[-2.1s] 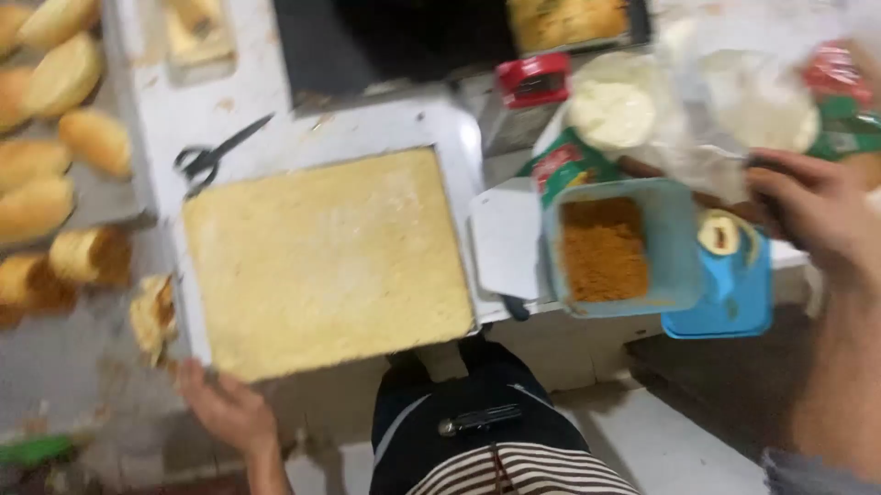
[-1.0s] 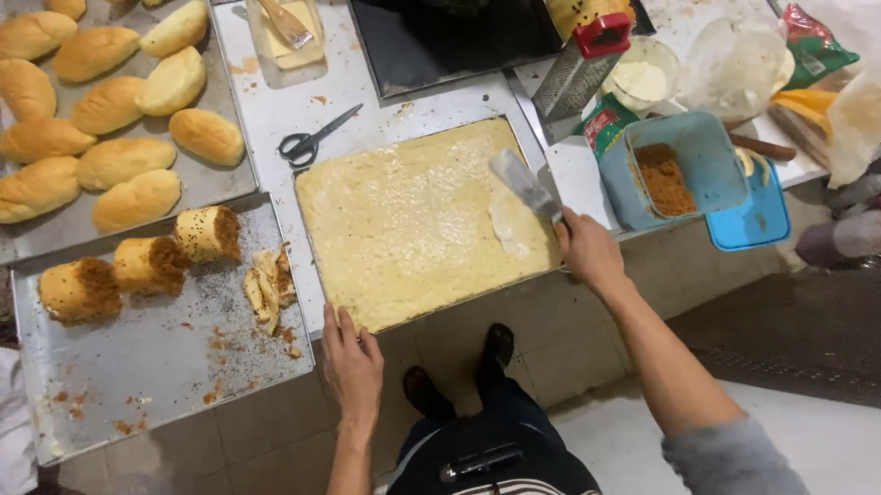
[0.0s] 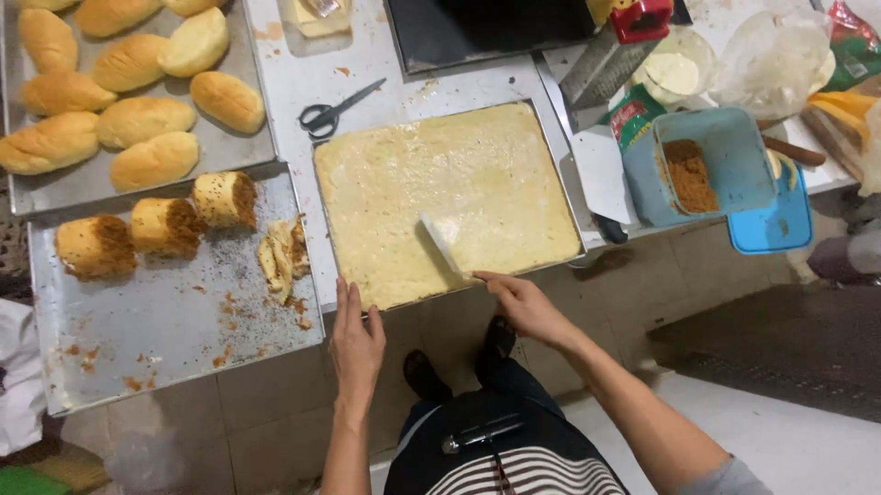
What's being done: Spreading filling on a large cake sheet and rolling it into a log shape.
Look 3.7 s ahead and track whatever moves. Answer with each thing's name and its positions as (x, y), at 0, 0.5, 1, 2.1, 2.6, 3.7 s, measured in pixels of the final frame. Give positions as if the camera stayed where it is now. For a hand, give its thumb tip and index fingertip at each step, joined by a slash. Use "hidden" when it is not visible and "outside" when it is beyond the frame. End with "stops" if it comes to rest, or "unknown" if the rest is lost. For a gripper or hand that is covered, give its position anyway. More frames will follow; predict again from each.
metal spatula with black handle: (454, 264) (440, 168) (367, 176) (420, 293) (524, 271) (400, 332)
left hand: (371, 307)/(356, 282) (370, 312)/(353, 287) (368, 314)/(342, 290) (365, 321)/(356, 306) (365, 324)/(356, 308) (358, 331)/(341, 310)
right hand: (494, 283)/(478, 283) (474, 179)/(464, 179) (405, 182)/(394, 176) (454, 315)/(440, 293) (561, 323)/(552, 299) (446, 350)/(421, 322)

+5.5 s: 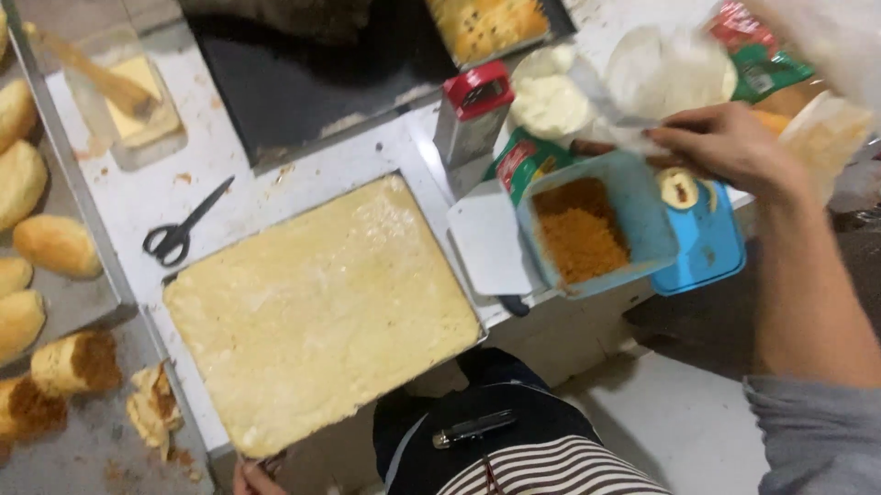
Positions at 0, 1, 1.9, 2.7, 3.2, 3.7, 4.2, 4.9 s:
metal spatula with black handle: (640, 139) (434, 339) (434, 328) (331, 286) (403, 285) (499, 337) (582, 102) (623, 114)
left hand: (244, 465)/(235, 455) (238, 465)/(278, 447) (237, 468)/(274, 445) (228, 477)/(265, 446) (235, 474)/(268, 448) unknown
right hand: (649, 139)/(654, 145) (465, 365)/(465, 335) (452, 362)/(453, 337) (361, 319)/(378, 306) (424, 313)/(426, 293) (548, 367)/(551, 334) (618, 115)/(609, 124) outside

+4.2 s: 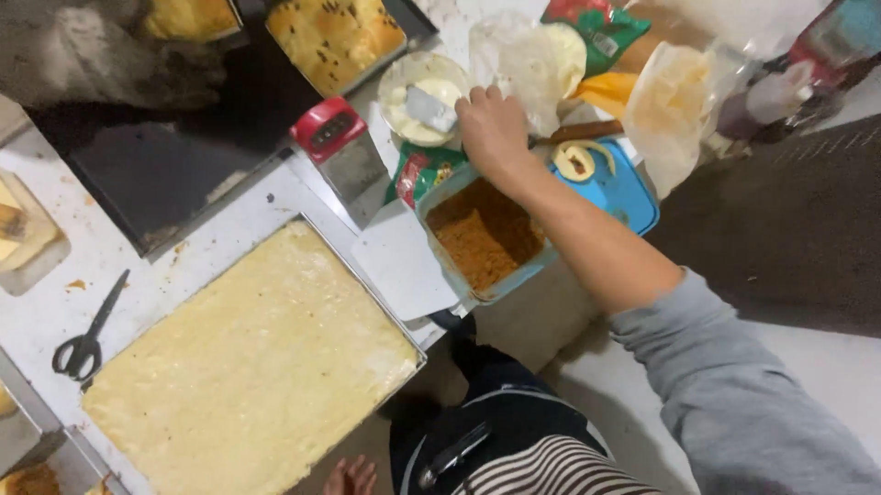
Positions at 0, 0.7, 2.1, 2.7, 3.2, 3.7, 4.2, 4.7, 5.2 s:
metal spatula with black handle: (440, 114) (466, 120) stops
handful of brown meat floss: hidden hidden hidden hidden (658, 79) (675, 65) (685, 52) (690, 87) (809, 133)
left hand: (335, 463)/(345, 463) (504, 370)/(504, 368) (714, 145)/(699, 144) (704, 154)/(689, 155) (704, 155)/(691, 158) (704, 133)/(688, 138) (704, 142)/(690, 145) (695, 167)/(686, 166) (648, 284)/(660, 265)
right hand: (483, 116)/(476, 129) (768, 177)/(767, 166) (650, 59)/(654, 33) (676, 69)/(667, 45) (651, 105)/(656, 67) (671, 79)/(666, 66) (681, 41)/(676, 37) (696, 61)/(686, 68) (710, 110)/(708, 107)

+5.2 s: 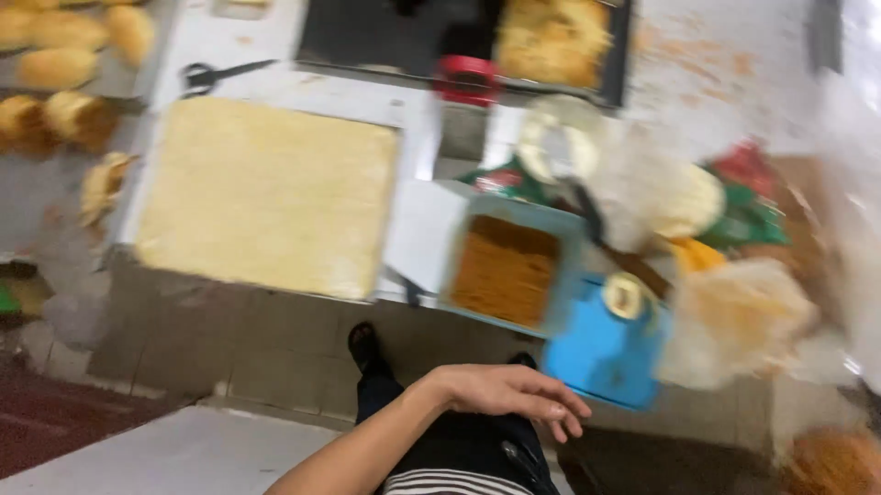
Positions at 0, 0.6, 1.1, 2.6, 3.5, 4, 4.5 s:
handful of brown meat floss: (829, 465) (241, 187) (207, 186) (257, 210) (258, 207) (253, 200) (243, 198)
long pale cake strip: (99, 190) (99, 190) (99, 190) (99, 190) (99, 190) (99, 190) (84, 174)
left hand: (560, 412)/(587, 416) (92, 275)/(116, 258) (132, 244)/(142, 232) (165, 227)/(168, 209) (313, 238)/(342, 221) (172, 231)/(171, 213) (55, 167)/(62, 167)
right hand: (763, 362)/(765, 359) (211, 177)/(221, 187) (245, 210)/(233, 198) (306, 216)/(309, 202) (325, 258)/(332, 253) (193, 187)/(187, 178) (97, 176)/(91, 156)

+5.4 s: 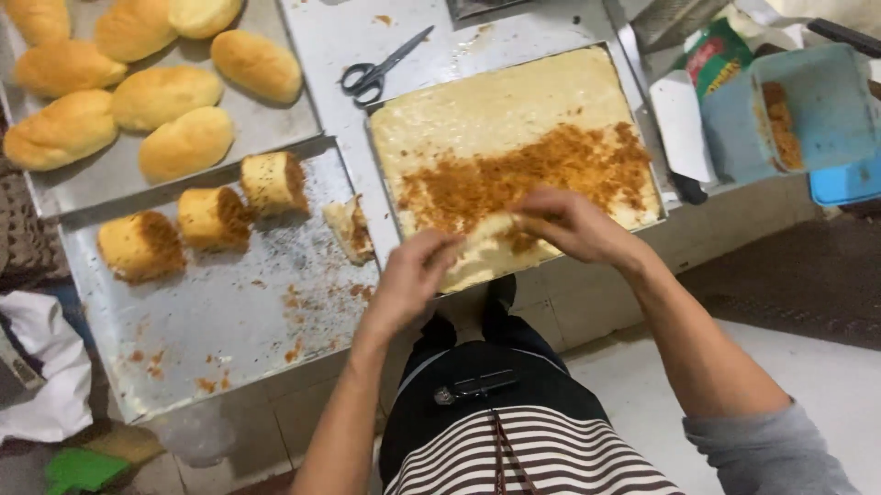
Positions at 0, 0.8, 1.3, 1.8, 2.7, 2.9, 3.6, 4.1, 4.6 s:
long pale cake strip: (485, 234) (492, 269) stops
cake strip coated with floss: (350, 230) (350, 230) (330, 237) (319, 264) (621, 189) (630, 185) (635, 207) (658, 194) (616, 216)
left hand: (456, 260)/(462, 243) (378, 255)/(372, 256) (306, 251)/(297, 252) (291, 275)/(285, 270) (572, 225)/(551, 232) (609, 211)/(583, 194) (608, 223)/(604, 218) (635, 216)/(639, 195) (576, 227)/(573, 216)
right hand: (514, 223)/(506, 229) (568, 257)/(561, 251) (406, 243)/(394, 225) (323, 261)/(305, 250) (649, 203)/(647, 178) (667, 187)/(654, 164) (679, 197)/(679, 186) (717, 182)/(712, 172) (656, 212)/(648, 206)

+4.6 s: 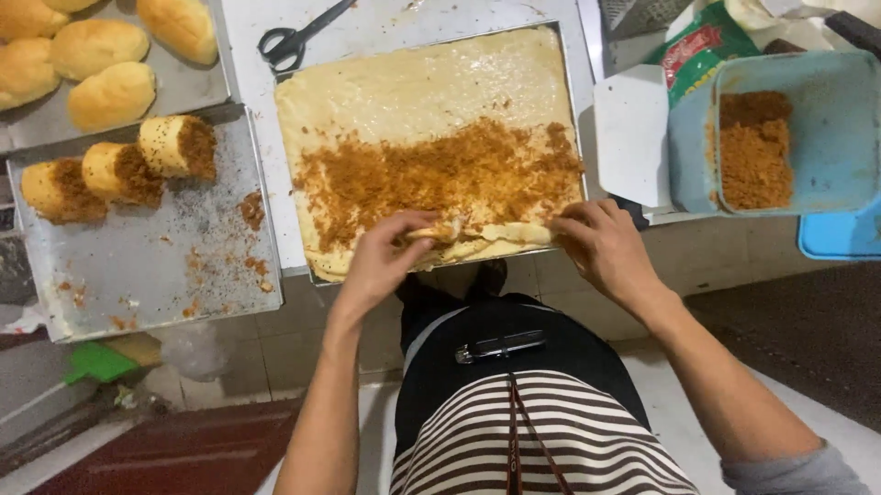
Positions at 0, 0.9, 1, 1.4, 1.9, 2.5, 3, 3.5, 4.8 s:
cake strip coated with floss: (502, 234) (516, 229) (516, 229) (523, 225) (548, 227) (576, 198) (560, 239) stops
spiral cake roll slice: outside outside outside outside outside outside outside hidden (868, 142)
left hand: (436, 241)/(439, 228) (359, 260)/(359, 253) (349, 259)/(348, 253) (484, 245)/(486, 230) (512, 239)/(505, 224) (549, 195)/(552, 179) (571, 162)/(558, 180) (429, 254)/(429, 231) (821, 287)/(812, 296)
right hand: (562, 236)/(551, 228) (386, 253)/(383, 249) (394, 254)/(384, 245) (569, 228)/(563, 210) (575, 236)/(573, 221) (577, 194)/(567, 172) outside (843, 153)/(868, 149) (871, 130)/(867, 131)

